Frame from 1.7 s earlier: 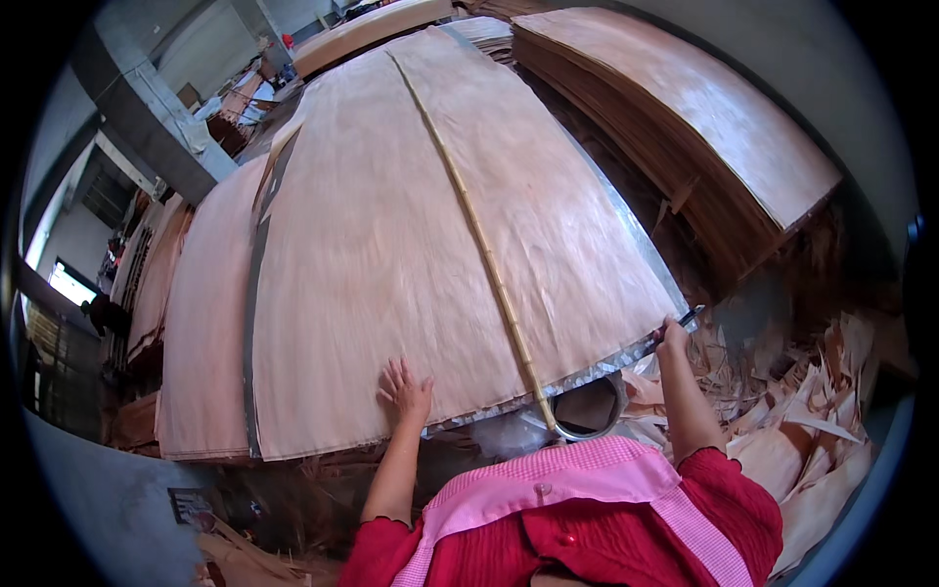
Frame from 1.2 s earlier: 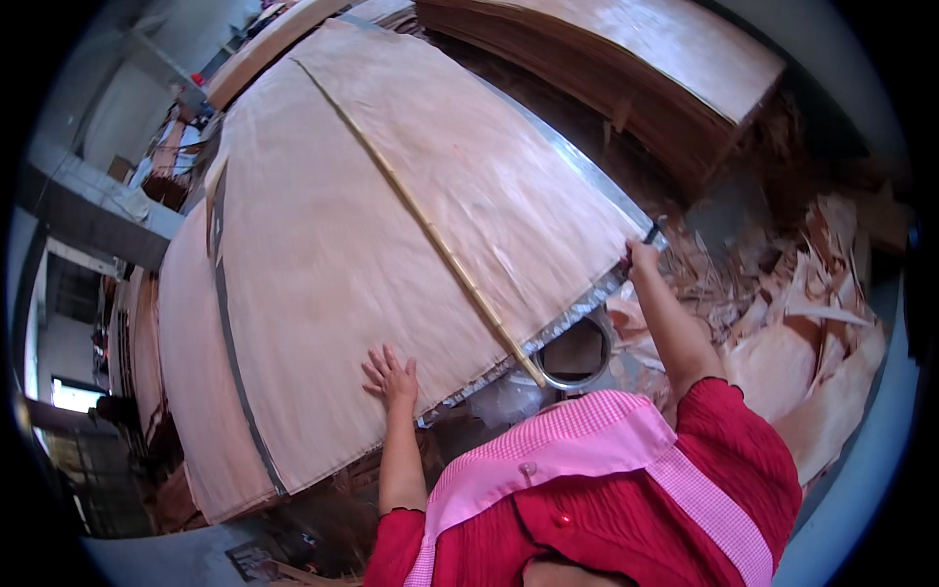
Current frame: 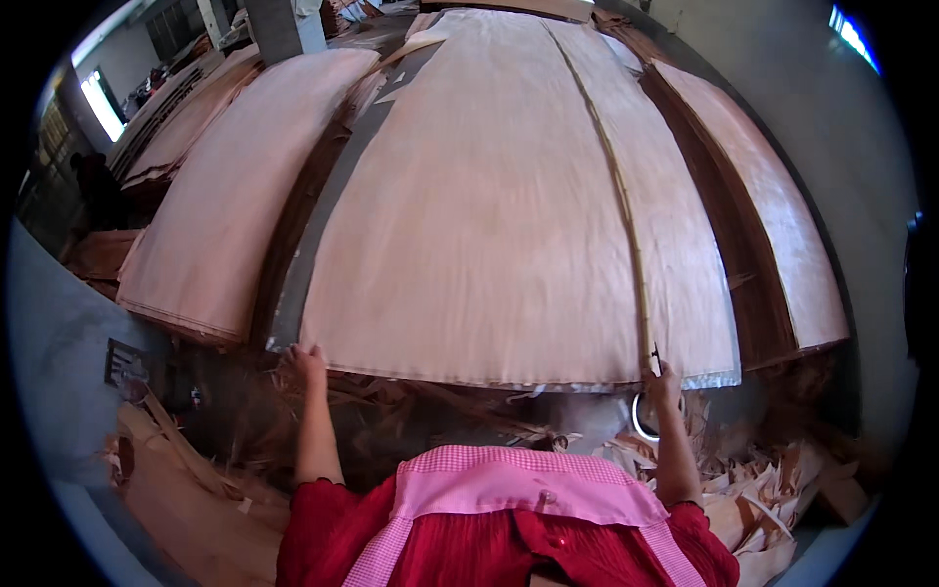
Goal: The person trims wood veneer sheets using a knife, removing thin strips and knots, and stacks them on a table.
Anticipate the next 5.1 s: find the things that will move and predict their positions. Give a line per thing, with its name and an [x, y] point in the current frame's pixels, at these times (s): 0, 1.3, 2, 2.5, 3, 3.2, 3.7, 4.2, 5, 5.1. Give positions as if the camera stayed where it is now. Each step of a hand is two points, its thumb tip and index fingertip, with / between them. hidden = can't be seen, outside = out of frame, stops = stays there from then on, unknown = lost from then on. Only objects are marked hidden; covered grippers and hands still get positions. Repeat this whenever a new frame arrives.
large wood veneer sheet: [506, 191] [507, 199] [500, 182] [477, 188] [455, 224] [458, 233] [483, 196] [497, 253] [458, 247] [458, 247]
black utility knife: [656, 364] [623, 360] [603, 334] [601, 337] [606, 343] [604, 342] [596, 354] [619, 353] [575, 391] [564, 394]
long bamboo stick: [621, 198] [601, 218] [580, 188] [570, 188] [567, 218] [566, 226] [568, 189] [604, 274] [540, 255] [540, 255]
left hand: [316, 352]/[293, 346] [313, 335]/[314, 334] [307, 331]/[308, 335] [279, 328]/[283, 329] [279, 334]/[276, 331] [278, 328]/[277, 327] [292, 337]/[274, 336] [279, 338]/[268, 330] [268, 321]/[265, 313] [272, 311]/[271, 303]
right hand: [646, 371]/[658, 366] [604, 366]/[598, 360] [579, 345]/[581, 344] [579, 347]/[582, 344] [585, 352]/[588, 350] [585, 351]/[586, 353] [580, 361]/[579, 363] [610, 354]/[619, 361] [552, 399]/[556, 400] [545, 404]/[549, 402]

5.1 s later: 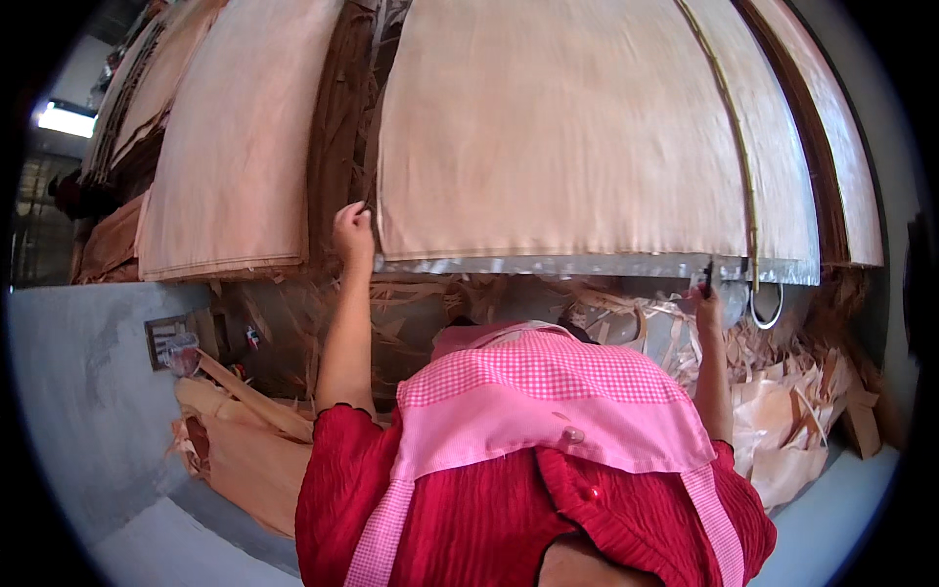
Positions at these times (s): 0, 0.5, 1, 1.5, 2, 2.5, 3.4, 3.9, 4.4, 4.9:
black utility knife: [707, 279] [547, 298] [421, 184] [428, 210] [460, 212] [451, 210] [380, 373] [418, 202] [421, 210] [356, 214]
white paper tape strip: hidden [495, 310] [388, 262] [380, 248] [391, 235] [405, 206] [337, 294] [376, 228] [395, 234] [358, 130]
left hand: [368, 212]/[363, 203] [391, 210]/[391, 199] [396, 209]/[390, 187] [394, 221]/[403, 203] [389, 218]/[405, 200] [399, 198]/[416, 189] [377, 216]/[393, 203] [380, 211]/[397, 194] [384, 212]/[405, 201] [385, 200]/[404, 190]
right hand: [691, 288]/[693, 286] [520, 305]/[522, 298] [400, 203]/[401, 210] [405, 216]/[410, 224] [433, 219]/[436, 222] [429, 212]/[423, 217] [358, 346]/[362, 347] [397, 211]/[407, 212] [411, 228]/[421, 227] [332, 219]/[332, 221]

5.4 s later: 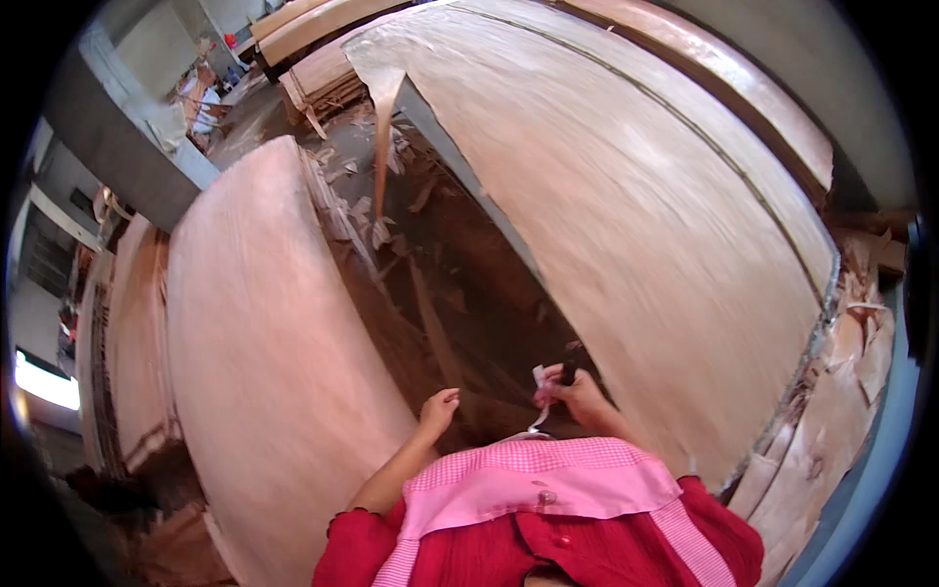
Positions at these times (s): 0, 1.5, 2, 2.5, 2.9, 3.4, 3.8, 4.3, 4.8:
large wood veneer sheet: [631, 191] [453, 105] [573, 161] stops
black utility knife: [569, 367] hidden [427, 227] [429, 109] [426, 110] [354, 148] [399, 89] [352, 58] [354, 55]
white paper tape strip: [543, 396] [410, 210] [415, 225] [404, 120] [412, 123] hidden hidden hidden hidden
left hand: [458, 398]/[459, 388] [399, 140]/[404, 146] [408, 116]/[415, 107] [414, 108]/[424, 100] [415, 111]/[424, 108] [373, 106]/[379, 105] [337, 106]/[340, 104] [332, 64]/[333, 59] [348, 58]/[346, 51]
right hand: [552, 384]/[547, 378] [412, 209]/[412, 212] [415, 222]/[417, 225] [420, 107]/[416, 110] [420, 120]/[420, 123] [351, 150]/[358, 156] [391, 92]/[394, 95] [350, 58]/[353, 61] [352, 56]/[355, 57]

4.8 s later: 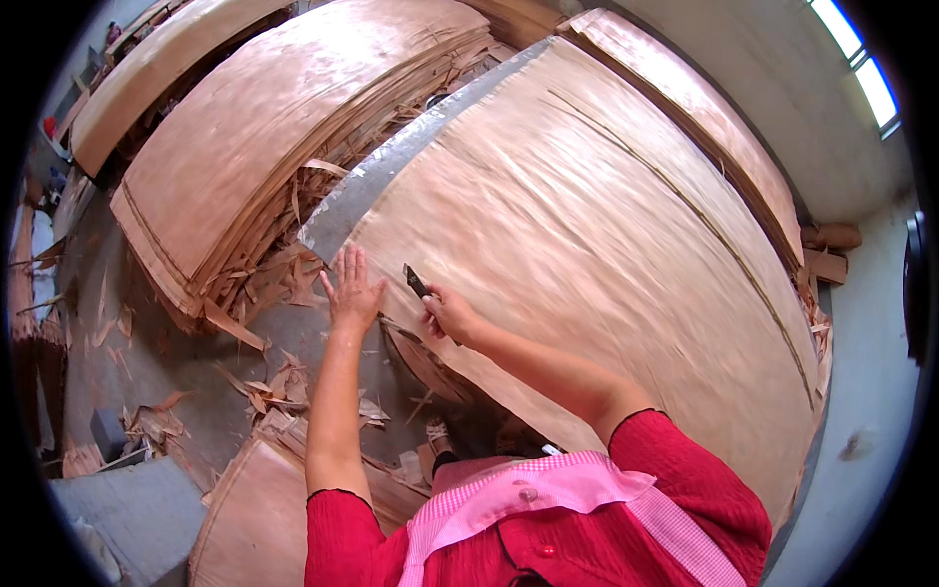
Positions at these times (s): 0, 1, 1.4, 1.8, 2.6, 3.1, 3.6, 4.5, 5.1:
large wood veneer sheet: [602, 249] [636, 266] [620, 248] [593, 267] [608, 354] [565, 314] stops
black utility knife: [418, 286] [571, 333] [589, 340] [584, 325] [561, 415] [489, 361] [524, 384] [678, 476] [740, 512]
left hand: [381, 282]/[358, 250] [352, 228]/[346, 232] [370, 233]/[362, 237] [374, 214]/[367, 215] [412, 306]/[418, 280] [437, 311]/[448, 286] [434, 309]/[442, 283] [594, 451]/[623, 430] [607, 460]/[626, 444]
right hand: [426, 299]/[421, 291] [575, 343]/[589, 321] [589, 349]/[604, 322] [586, 333]/[602, 310] [560, 430]/[560, 416] [505, 382]/[495, 358] [534, 398]/[530, 381] [679, 483]/[680, 474] [735, 516]/[742, 505]

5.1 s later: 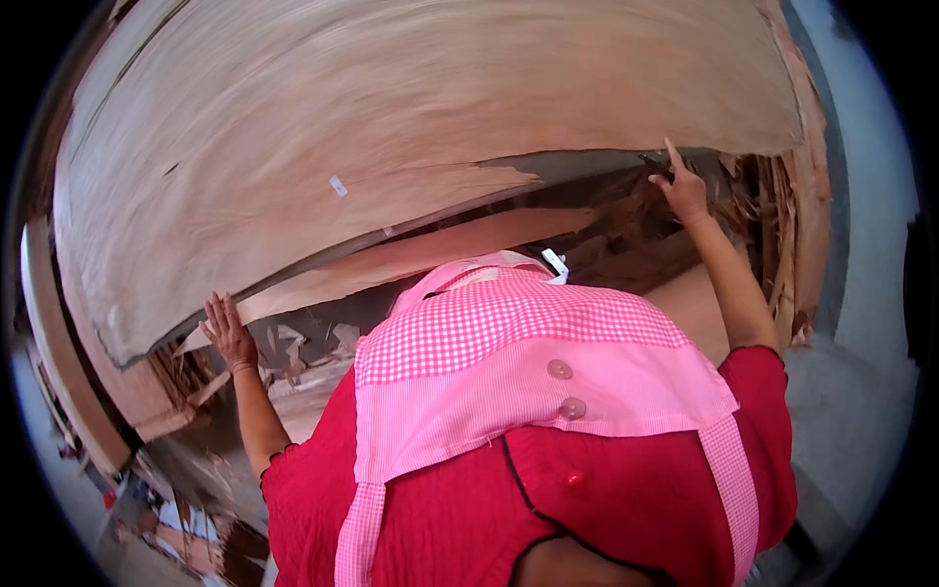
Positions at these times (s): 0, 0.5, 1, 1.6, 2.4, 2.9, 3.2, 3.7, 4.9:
black utility knife: [654, 164] [463, 225] [576, 294] [696, 55] [636, 59] [657, 148] [654, 155] [661, 129] [510, 202]
long wood veneer strip: [403, 257] [471, 314] [562, 279] [562, 154] [501, 95] [509, 162] [512, 165] [510, 165] [461, 178]
left hand: [235, 317]/[228, 292] [494, 292]/[517, 130] [149, 140]/[134, 69] [383, 174]/[379, 139] [403, 118]/[400, 111] [422, 209]/[431, 187] [417, 210]/[425, 189] [418, 205]/[426, 185] [427, 194]/[407, 176]
right hand: [648, 175]/[647, 149] [496, 284]/[438, 254] [590, 308]/[586, 298] [681, 65]/[673, 54] [636, 71]/[638, 57] [655, 148]/[651, 137] [654, 155]/[650, 145] [646, 134]/[647, 127] [533, 212]/[506, 190]

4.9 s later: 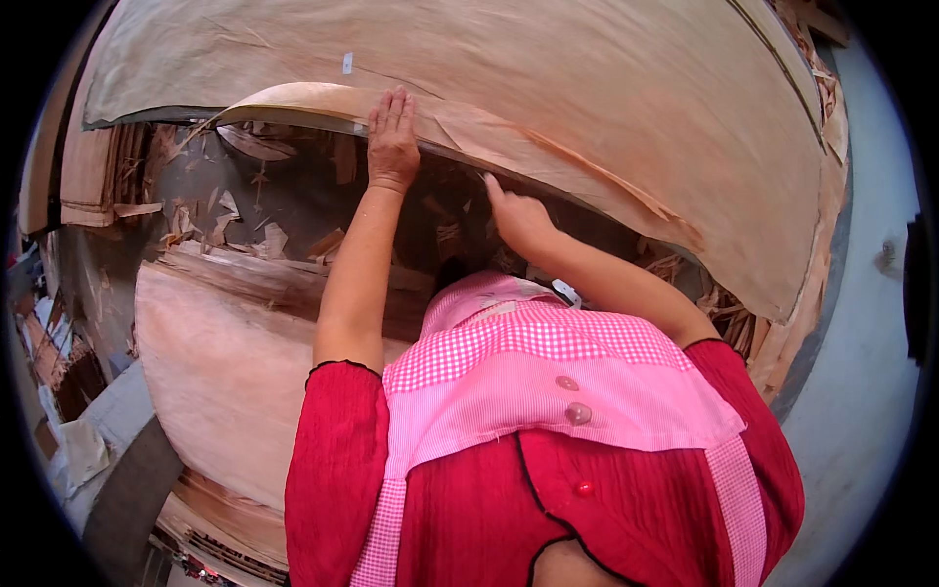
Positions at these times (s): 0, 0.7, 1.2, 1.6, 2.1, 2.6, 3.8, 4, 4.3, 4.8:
black utility knife: [483, 178] [495, 118] [573, 157] [624, 191] [660, 165] [693, 141] [641, 272] [660, 267] [662, 278] [756, 293]
long wood veneer strip: [455, 129] [473, 134] [527, 156] [559, 172] [601, 194] [593, 188] stops
thin veneer sliver: hidden hidden hidden hidden hidden [653, 139] [632, 132] [632, 132] [632, 132] hidden
white paper tape strip: hidden hidden hidden hidden hidden hidden [612, 314] [622, 314] [620, 319] [732, 262]
left hand: [416, 123]/[410, 97] [453, 133]/[428, 89] [491, 148]/[484, 114] [518, 162]/[520, 126] [569, 189]/[564, 137] unknown
right hand: [497, 200]/[486, 165] [508, 135]/[500, 115] [584, 167]/[577, 151] [634, 203]/[628, 187] [696, 269]/[696, 249] [685, 158]/[680, 163] [621, 286]/[619, 294] [641, 276]/[632, 282] [648, 285]/[646, 296] [755, 278]/[740, 268]

